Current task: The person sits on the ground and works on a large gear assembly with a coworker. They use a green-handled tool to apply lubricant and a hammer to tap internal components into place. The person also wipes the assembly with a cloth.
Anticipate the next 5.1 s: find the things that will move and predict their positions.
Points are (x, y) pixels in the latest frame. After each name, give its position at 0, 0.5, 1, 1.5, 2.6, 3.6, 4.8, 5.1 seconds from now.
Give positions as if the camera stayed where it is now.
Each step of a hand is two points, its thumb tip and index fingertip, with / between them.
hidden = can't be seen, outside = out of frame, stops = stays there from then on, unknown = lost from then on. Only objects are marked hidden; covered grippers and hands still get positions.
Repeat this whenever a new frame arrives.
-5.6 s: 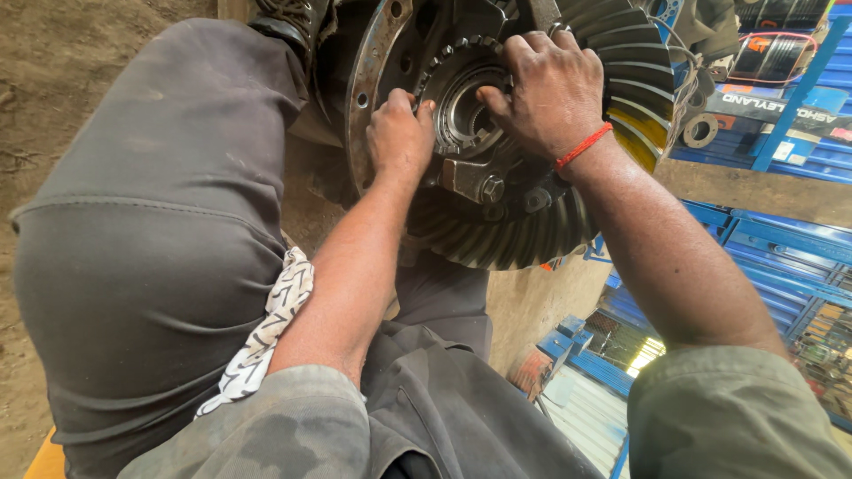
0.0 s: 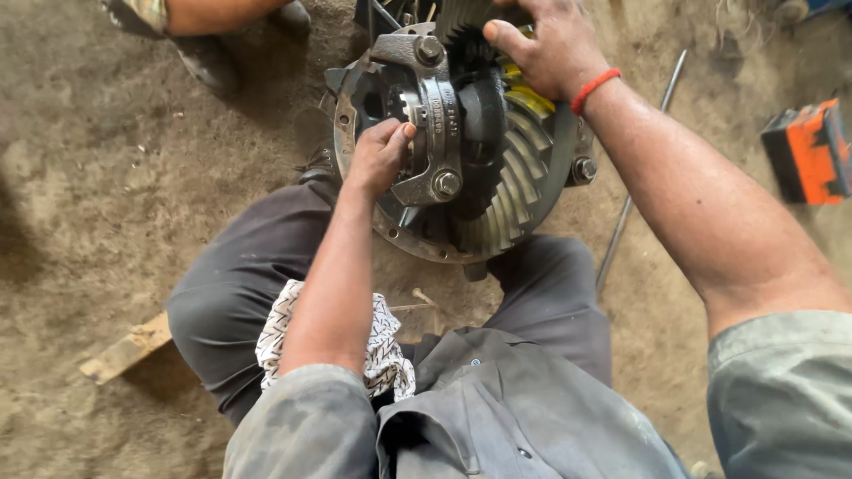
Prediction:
white patterned cloth: (333, 339) (333, 339) (333, 339) (333, 339) (333, 339) (333, 339) (503, 336) (549, 302)
left hand: (412, 112)/(405, 135) (407, 153)/(412, 172) (404, 144)/(400, 153) (409, 148)/(401, 154) (416, 154)/(406, 157) (369, 102)/(360, 101) (511, 338)/(509, 264) (471, 300)/(454, 262)

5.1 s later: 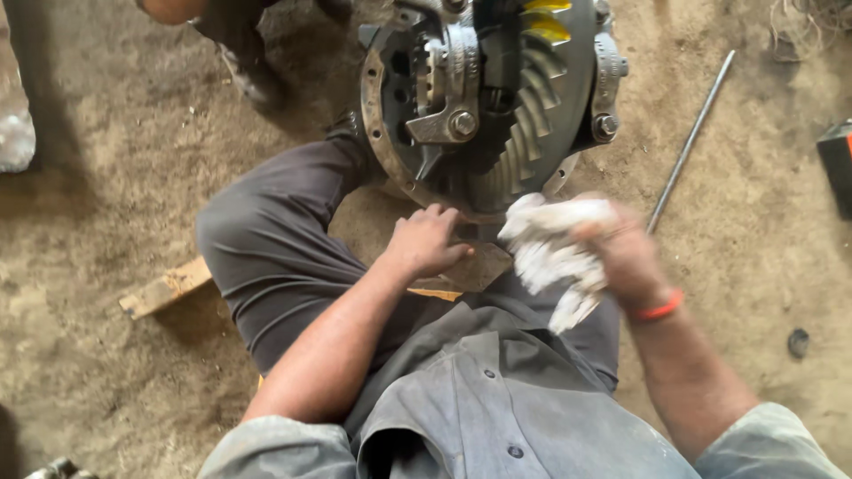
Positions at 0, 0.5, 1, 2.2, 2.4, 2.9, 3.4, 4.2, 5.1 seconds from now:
white patterned cloth: (556, 250) (569, 11) outside (608, 149) (617, 137) (610, 35) (586, 2) outside (548, 3)
left hand: (479, 254)/(465, 218) (492, 261)/(483, 231) (506, 212)/(494, 193) (509, 238)/(502, 251) (508, 259)/(499, 278) (509, 252)/(495, 262) (477, 196)/(445, 172) (450, 167)/(423, 139) (433, 169)/(415, 158)
right hand: (570, 225)/(553, 218) (559, 5)/outside (566, 8)/(575, 6) (549, 91)/(559, 53) (554, 85)/(568, 49) (587, 52)/(603, 34) (571, 18)/(579, 7) outside outside

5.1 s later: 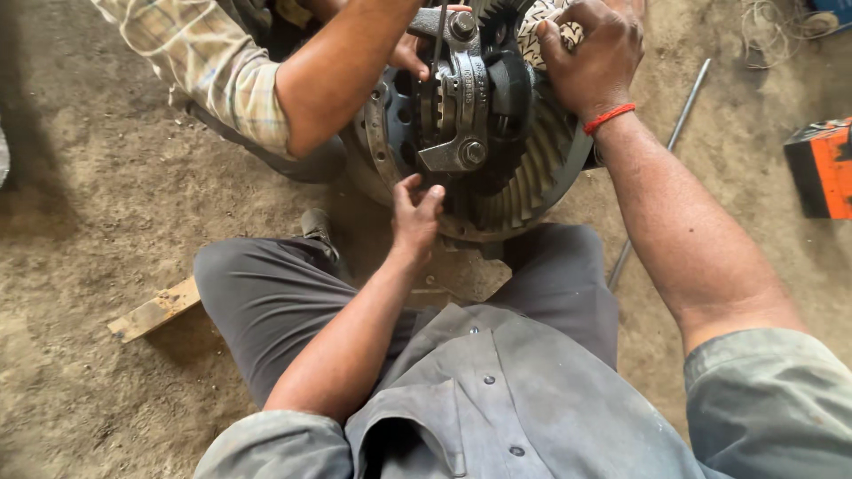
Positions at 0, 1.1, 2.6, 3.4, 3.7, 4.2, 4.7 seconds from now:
white patterned cloth: (550, 32) (544, 8) (556, 8) (556, 27) (564, 32) (572, 19) (576, 17)
left hand: (438, 190)/(419, 177) (426, 202)/(404, 194) (402, 188)/(365, 173) (426, 183)/(395, 168) (435, 182)/(405, 165) (445, 175)/(413, 158) (454, 173)/(422, 157)
right hand: (548, 28)/(563, 26) (531, 21)/(543, 16) (521, 44)/(536, 31) (551, 51)/(563, 38) (560, 55)/(570, 40) (568, 49)/(578, 32) (570, 48)/(584, 34)

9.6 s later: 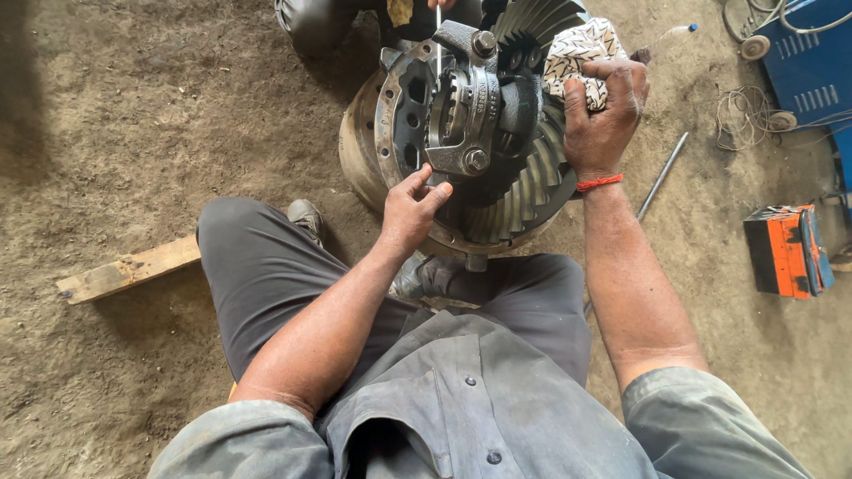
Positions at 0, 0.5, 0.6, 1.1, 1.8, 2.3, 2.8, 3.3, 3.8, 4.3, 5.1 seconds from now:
left hand: (449, 189)/(429, 165) (426, 194)/(415, 171) (422, 194)/(412, 171) (427, 178)/(422, 170) (429, 179)/(424, 169) (430, 178)/(424, 168) stops
right hand: (571, 83)/(585, 75) (554, 93)/(568, 80) (547, 94)/(563, 82) (563, 86)/(578, 78) stops

